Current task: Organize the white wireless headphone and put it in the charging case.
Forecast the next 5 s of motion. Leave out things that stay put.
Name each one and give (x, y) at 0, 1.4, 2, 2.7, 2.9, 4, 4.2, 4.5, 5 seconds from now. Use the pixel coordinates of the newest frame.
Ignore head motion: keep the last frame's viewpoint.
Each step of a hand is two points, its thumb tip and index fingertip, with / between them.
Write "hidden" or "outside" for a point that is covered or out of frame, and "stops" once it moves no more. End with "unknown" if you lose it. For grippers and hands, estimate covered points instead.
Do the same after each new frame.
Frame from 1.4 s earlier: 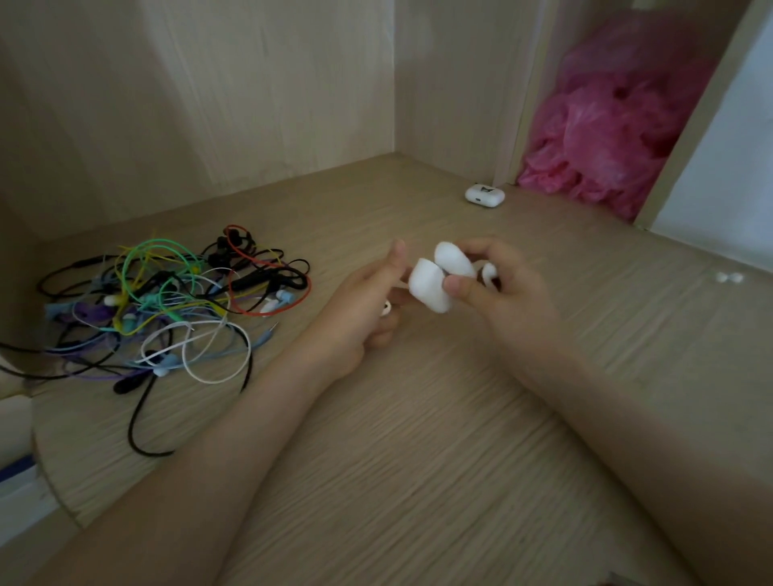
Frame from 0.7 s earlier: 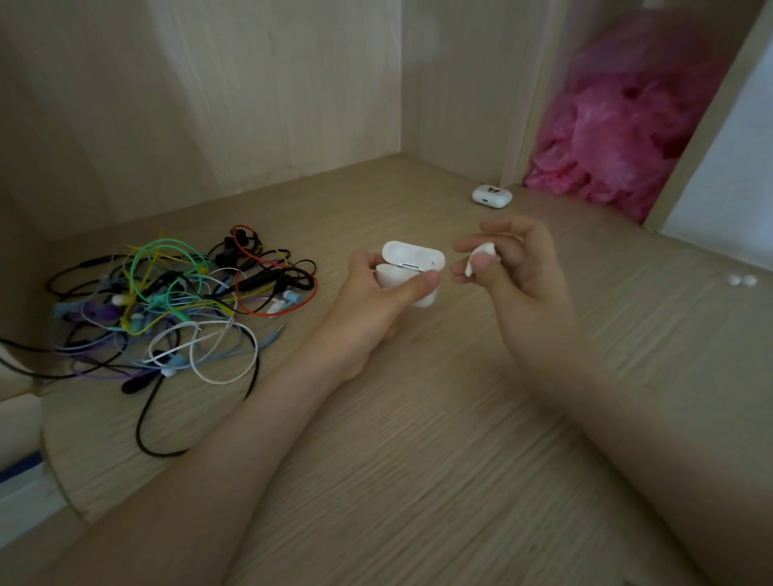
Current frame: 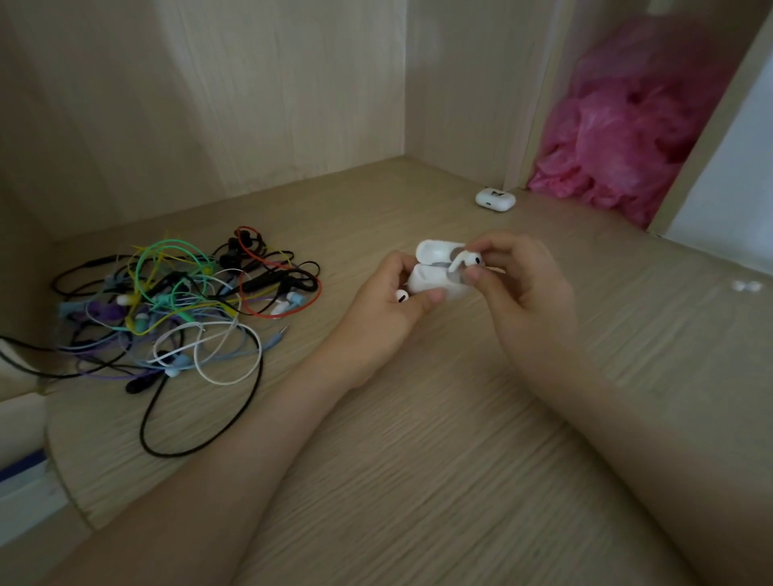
white wireless earbud: (467, 260) (469, 266) (466, 268) (450, 274) (447, 279) (421, 266) (426, 269) (440, 280) (431, 271)
white wireless earbud: (401, 296) (397, 292) (401, 295) (405, 300) (406, 302) (430, 295) (471, 255) (479, 262) (466, 266)
left hand: (443, 288)/(438, 275) (435, 280)/(430, 267) (440, 283)/(437, 271) (449, 293)/(450, 274) (451, 296)/(452, 278) (410, 252)/(447, 261) (411, 254)/(427, 270) (430, 264)/(432, 281) (418, 258)/(435, 265)
right hand: (467, 267)/(470, 247) (458, 271)/(459, 257) (454, 273)/(461, 264) (455, 278)/(449, 258) (457, 282)/(440, 267) (427, 302)/(424, 285) (463, 265)/(469, 242) (465, 268)/(480, 251) (465, 268)/(467, 250)

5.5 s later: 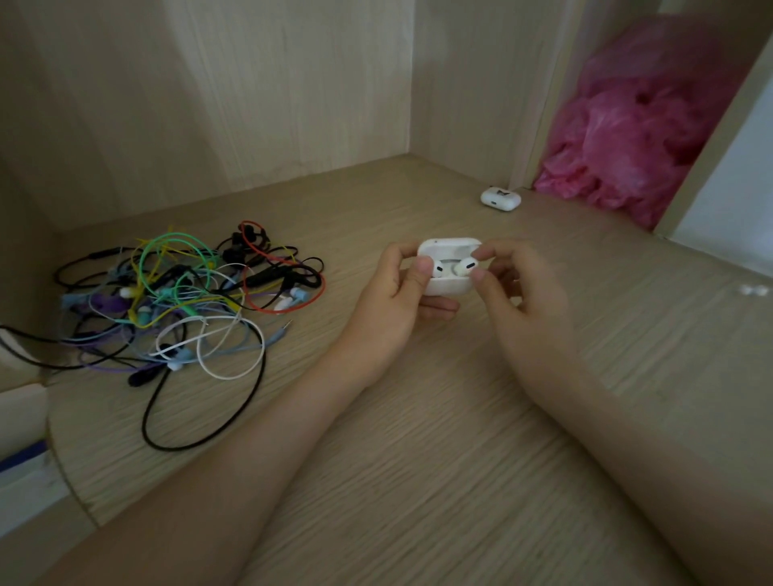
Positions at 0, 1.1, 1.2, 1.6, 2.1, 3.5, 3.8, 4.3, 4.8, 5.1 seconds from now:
plain white charging case: (448, 267) (407, 259) (378, 241) (354, 232) stops
white charging case with cartoon print: (500, 199) (500, 199) (500, 199) (500, 199) (495, 195) (490, 274) (485, 278) (424, 283) (412, 279) (412, 279)
white earbud with dark accents: hidden hidden hidden hidden hidden hidden hidden (522, 295) (542, 304) (543, 302)
left hand: (427, 256)/(438, 250) (410, 254)/(405, 230) (384, 239)/(376, 215) (351, 225)/(341, 226) (433, 202)/(429, 205) (480, 262)/(482, 260) (479, 259)/(479, 260) (415, 266)/(411, 280) (507, 275)/(501, 265) (607, 272)/(601, 269)
right hand: (470, 271)/(471, 257) (437, 268)/(439, 232) (425, 267)/(420, 241) (416, 246)/(407, 233) (502, 204)/(505, 185) (502, 262)/(500, 254) (495, 255)/(481, 241) (493, 263)/(490, 263) (515, 277)/(507, 271) (652, 271)/(635, 256)

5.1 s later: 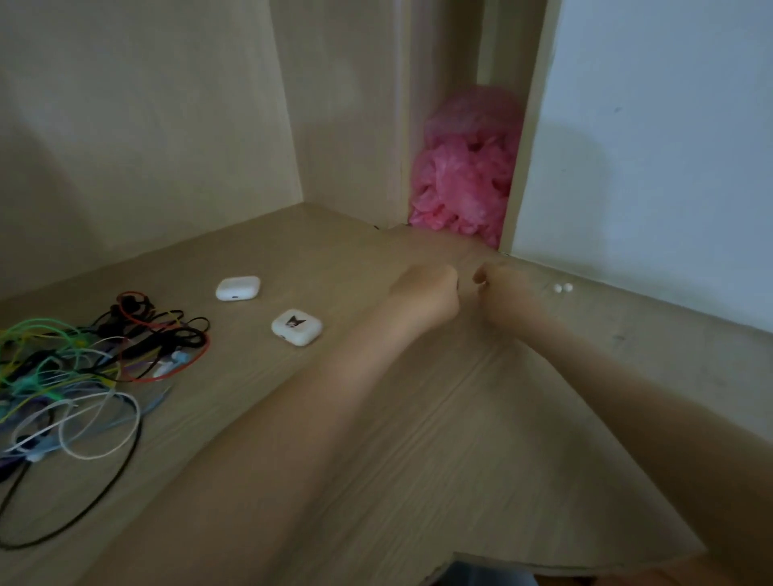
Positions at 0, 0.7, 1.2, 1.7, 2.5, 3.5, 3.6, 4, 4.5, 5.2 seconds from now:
white earbud with dark accents: (376, 330) (377, 325) (377, 325) (370, 334) (318, 334) (322, 333) (320, 334) (323, 334) (322, 329) (313, 326)
white earbud with dark accents: hidden hidden (370, 325) (365, 330) (311, 331) hidden hidden hidden hidden hidden
white silicone ear tip: (558, 288) (485, 297) (430, 304) (378, 309) (346, 330) (348, 328) (347, 330) (353, 330) (351, 324) (341, 320)
left hand: (450, 292)/(450, 290) (454, 291)/(459, 295) (360, 319)/(367, 305) (370, 330)/(357, 321) (341, 330)/(339, 329) (339, 329)/(356, 330) (340, 329)/(357, 333) (347, 324)/(362, 334) (348, 318)/(361, 329) (339, 321)/(351, 313)
right hand: (488, 285)/(479, 274) (513, 279)/(510, 278) (434, 302)/(431, 300) (382, 307)/(379, 305) (349, 325)/(347, 321) (354, 324)/(348, 328) (352, 326)/(345, 330) (359, 328)/(347, 338) (357, 323)/(349, 333) (349, 316)/(347, 315)

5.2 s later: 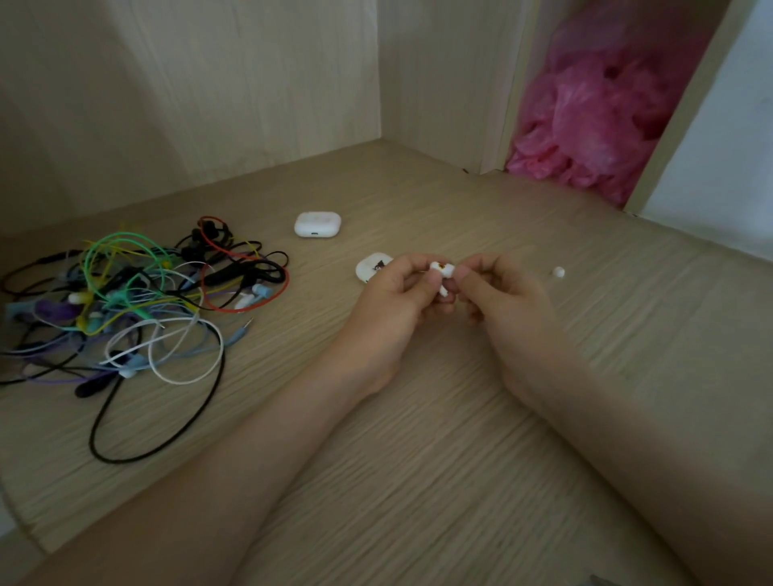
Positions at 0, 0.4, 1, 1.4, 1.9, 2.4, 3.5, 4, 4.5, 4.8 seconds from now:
white earbud with dark accents: (438, 273) (442, 277) (439, 275) (440, 277) (470, 286) hidden (412, 321) (414, 326) stops
white earbud with dark accents: hidden (413, 274) (410, 271) (411, 270) (425, 312) (460, 279) (443, 280) (449, 285) (449, 291) (451, 291)
white silicone ear tip: (559, 272) (559, 272) (559, 272) (559, 272) (559, 272) hidden (463, 275) (464, 279) (460, 286) (465, 287)
left hand: (438, 273)/(455, 264) (441, 278)/(450, 268) (436, 275)/(445, 267) (436, 276)/(444, 268) (438, 270)/(432, 284) (466, 250)/(468, 273) (445, 279)/(453, 270) (451, 287)/(462, 274) (454, 291)/(469, 288) (457, 290)/(473, 292)
right hand: (453, 267)/(452, 267) (454, 269)/(452, 268) (455, 268)/(450, 257) (455, 269)/(449, 263) (476, 289)/(459, 278) (462, 277)/(459, 231) (462, 274)/(459, 270) (461, 277)/(452, 279) (460, 282)/(451, 287) (461, 282)/(451, 288)

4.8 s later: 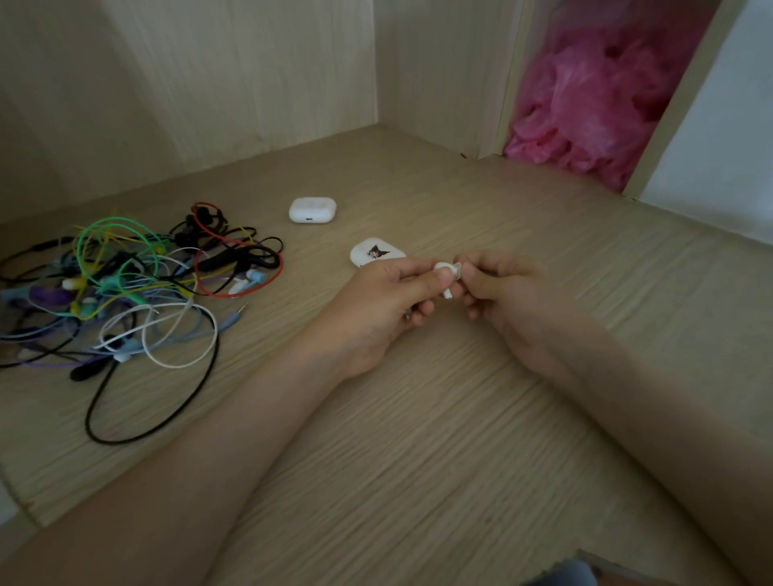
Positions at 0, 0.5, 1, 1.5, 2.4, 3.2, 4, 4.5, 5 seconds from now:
white charging case with cartoon print: (376, 254) (376, 254) (376, 254) (376, 254) (382, 258) (415, 251) (417, 267) (398, 249) (401, 236)
white earbud with dark accents: (408, 314) (415, 313) (404, 281) (404, 281) hidden (369, 280) (370, 285) (370, 287) (382, 280)
white earbud with dark accents: (444, 274) (447, 272) (440, 266) (440, 270) (448, 267) (457, 244) (456, 227) (456, 214) (434, 238)
left hand: (450, 274)/(467, 275) (454, 272)/(467, 280) (445, 275)/(449, 258) (440, 273)/(442, 264) (392, 255)/(363, 247) (392, 210)/(406, 245) (431, 254)/(428, 263) (377, 230)/(388, 257) (383, 225)/(401, 249)
right hand: (454, 266)/(444, 272) (458, 265)/(458, 272) (457, 253)/(452, 248) (453, 264)/(444, 264) (435, 253)/(428, 251) (434, 252)/(424, 232) (440, 249)/(414, 246) (461, 213)/(442, 192) (422, 244)/(430, 223)

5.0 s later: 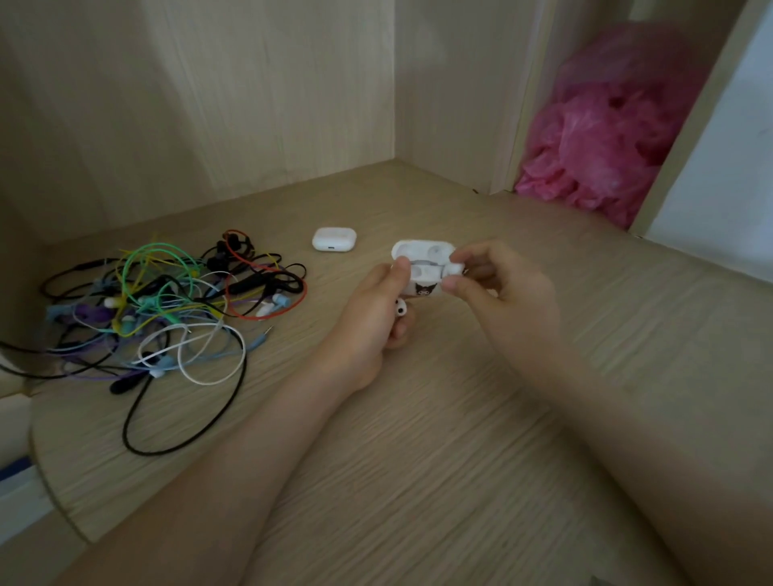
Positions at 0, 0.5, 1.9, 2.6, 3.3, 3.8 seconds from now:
white charging case with cartoon print: (423, 268) (428, 271) (441, 294) (434, 299) (438, 294) (424, 295)
white earbud with dark accents: (401, 308) (409, 312) (456, 268) (430, 281) (431, 281) hidden
white earbud with dark accents: (452, 271) (443, 277) (457, 297) hidden hidden hidden
left hand: (404, 257)/(420, 279) (409, 264)/(423, 283) (422, 267)/(442, 288) (409, 265)/(450, 287) (408, 257)/(451, 289) (397, 252)/(434, 289)
right hand: (440, 276)/(449, 257) (440, 280)/(449, 266) (448, 275)/(449, 261) (437, 282)/(428, 271) (441, 268)/(449, 226) (415, 315)/(419, 273)

